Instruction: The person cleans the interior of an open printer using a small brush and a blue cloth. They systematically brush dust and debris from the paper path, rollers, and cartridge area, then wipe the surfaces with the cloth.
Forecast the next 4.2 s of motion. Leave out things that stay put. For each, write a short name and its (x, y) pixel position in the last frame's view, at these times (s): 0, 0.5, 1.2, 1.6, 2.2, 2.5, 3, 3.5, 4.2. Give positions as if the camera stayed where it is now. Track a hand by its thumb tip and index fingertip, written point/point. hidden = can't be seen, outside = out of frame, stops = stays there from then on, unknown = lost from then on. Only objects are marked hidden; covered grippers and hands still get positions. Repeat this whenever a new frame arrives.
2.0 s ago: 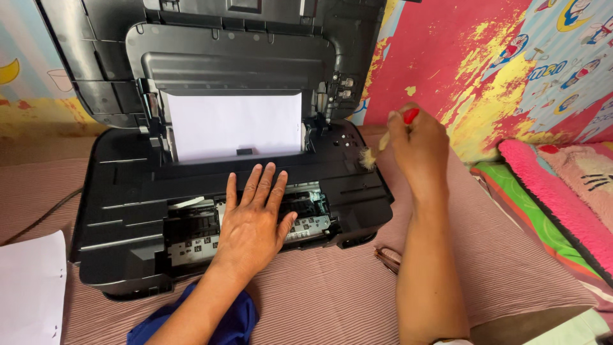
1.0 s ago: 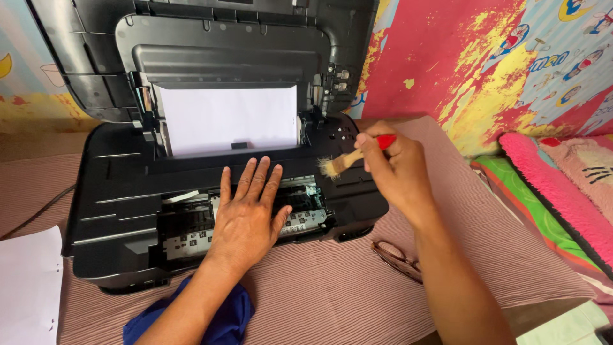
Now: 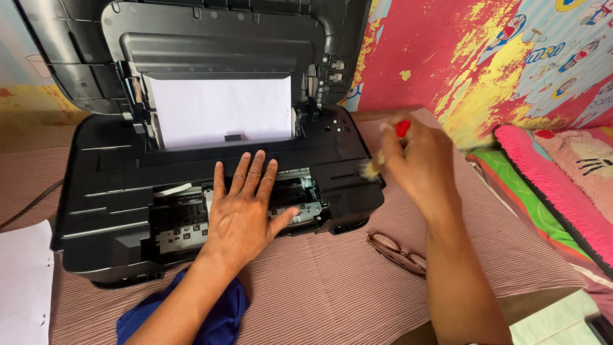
small wooden brush with red tip: (385, 150) (359, 171) (372, 122) (372, 146) (347, 150) (311, 160) (267, 159) (215, 160) (170, 164)
left hand: (299, 209)/(272, 163) (318, 229)/(292, 173) (311, 228)/(293, 178) (307, 226)/(293, 178) (305, 225)/(291, 176) (266, 211)/(241, 162) (160, 227)/(125, 185) (120, 229)/(77, 188) (59, 223)/outside
right hand: (384, 125)/(386, 133) (365, 146)/(364, 160) (378, 114)/(381, 118) (378, 124)/(374, 135) (353, 133)/(351, 137) (315, 148)/(315, 155) (271, 143)/(266, 147) (215, 136)/(214, 147) (169, 137)/(171, 155)

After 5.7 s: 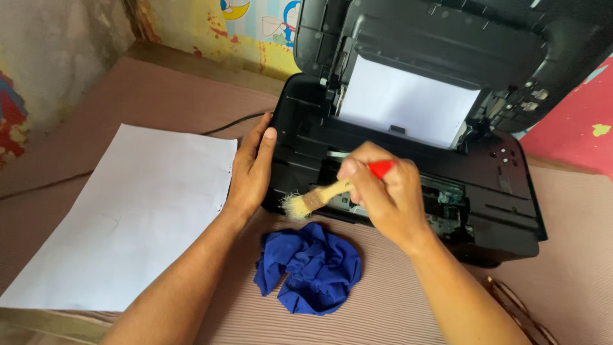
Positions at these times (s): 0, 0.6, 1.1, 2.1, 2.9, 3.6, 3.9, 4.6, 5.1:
small wooden brush with red tip: (339, 188) (291, 215) (325, 219) (354, 229) (349, 196) (367, 179) (370, 177) (362, 182) (360, 181)
left hand: (270, 131)/(268, 114) (282, 139)/(269, 114) (284, 140)/(271, 115) (279, 162)/(260, 134) (277, 168)/(263, 141) (293, 175)/(259, 133) (307, 185)/(266, 132) (319, 203)/(280, 134) (318, 205)/(284, 136)
right hand: (349, 163)/(343, 179) (295, 226)/(297, 218) (320, 215)/(324, 217) (361, 236)/(363, 228) (364, 201)/(362, 195) (367, 181)/(372, 181) (368, 173)/(369, 175) (358, 182)/(361, 184) (358, 183)/(355, 180)

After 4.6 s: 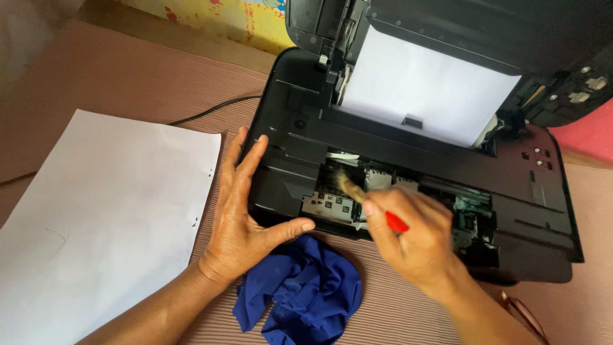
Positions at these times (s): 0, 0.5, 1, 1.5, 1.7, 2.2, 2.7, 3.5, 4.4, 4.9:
small wooden brush with red tip: (370, 202) (368, 205) (371, 222) (381, 219) (370, 224) (371, 245) (433, 273) (494, 255) (511, 255) (467, 252)
left hand: (313, 228)/(263, 139) (312, 230)/(268, 141) (314, 231)/(274, 144) (312, 229)/(276, 145) (312, 228)/(276, 146) (312, 230)/(278, 148) (314, 230)/(306, 176) (341, 265)/(347, 240) (399, 284)/(421, 238) (400, 285)/(421, 238)
right hand: (365, 203)/(368, 205) (366, 209)/(361, 203) (371, 218)/(375, 218) (379, 215)/(379, 218) (376, 220)/(372, 218) (367, 251)/(371, 245) (431, 289)/(437, 272) (504, 258)/(505, 252) (503, 252)/(507, 257) (458, 261)/(466, 254)

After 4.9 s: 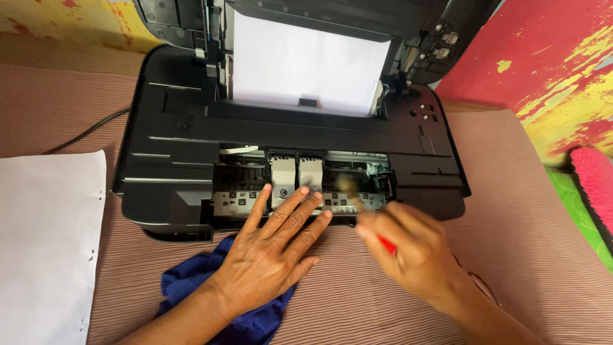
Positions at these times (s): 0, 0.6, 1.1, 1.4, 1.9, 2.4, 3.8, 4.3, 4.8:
small wooden brush with red tip: (367, 217) (374, 204) (351, 213) (363, 211) (391, 185) (396, 190) (393, 178) (397, 200) (392, 190)
left hand: (321, 263)/(328, 214) (319, 263)/(329, 215) (318, 262)/(328, 214) (318, 262)/(329, 213) (319, 257)/(326, 207) (321, 254)/(328, 205) (317, 256)/(325, 209) (302, 232)/(302, 180) (305, 235)/(300, 177)
right hand: (362, 226)/(367, 218) (360, 221)/(366, 214) (346, 230)/(348, 217) (363, 221)/(360, 211) (409, 183)/(394, 184) (405, 171)/(392, 184) (402, 171)/(393, 174) (402, 182)/(391, 197) (410, 186)/(399, 187)

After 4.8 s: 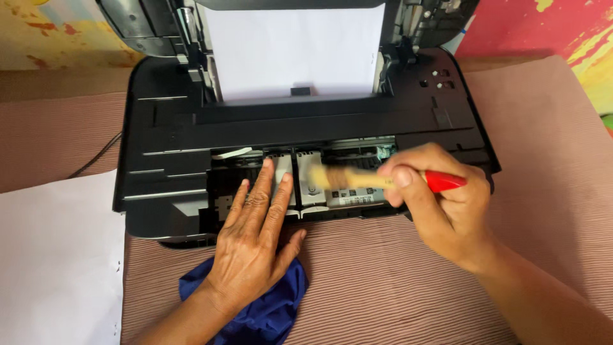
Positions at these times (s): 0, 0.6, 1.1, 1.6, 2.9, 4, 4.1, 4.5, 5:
small wooden brush with red tip: (386, 179) (367, 184) (361, 167) (357, 171) (236, 166) (321, 161) (342, 173) (407, 175) (389, 192)
left hand: (304, 233)/(285, 175) (290, 258)/(266, 194) (285, 261)/(257, 202) (283, 262)/(254, 202) (278, 277)/(250, 213) (278, 278)/(250, 216) (278, 278)/(250, 216) (281, 277)/(259, 212) (315, 244)/(319, 193)
right hand: (406, 172)/(395, 175) (385, 175)/(374, 177) (383, 152)/(372, 157) (372, 157)/(364, 159) (221, 162)/(232, 163) (333, 143)/(327, 154) (355, 149)/(347, 158) (427, 151)/(413, 159) (396, 184)/(392, 188)

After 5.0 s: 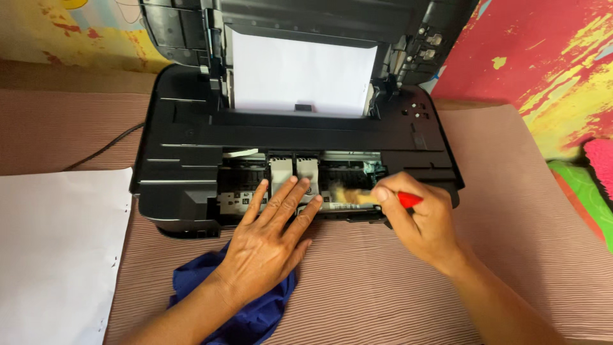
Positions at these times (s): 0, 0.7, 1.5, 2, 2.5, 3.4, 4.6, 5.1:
small wooden brush with red tip: (376, 197) (377, 188) (358, 195) (364, 180) (353, 181) (372, 169) (381, 187) (363, 194)
right hand: (382, 190)/(379, 194) (362, 177)/(374, 189) (346, 184)/(357, 189) (356, 176)/(359, 176) (357, 176)/(354, 174) (367, 166)/(367, 167) (379, 168)/(379, 179) (365, 180)/(363, 189)

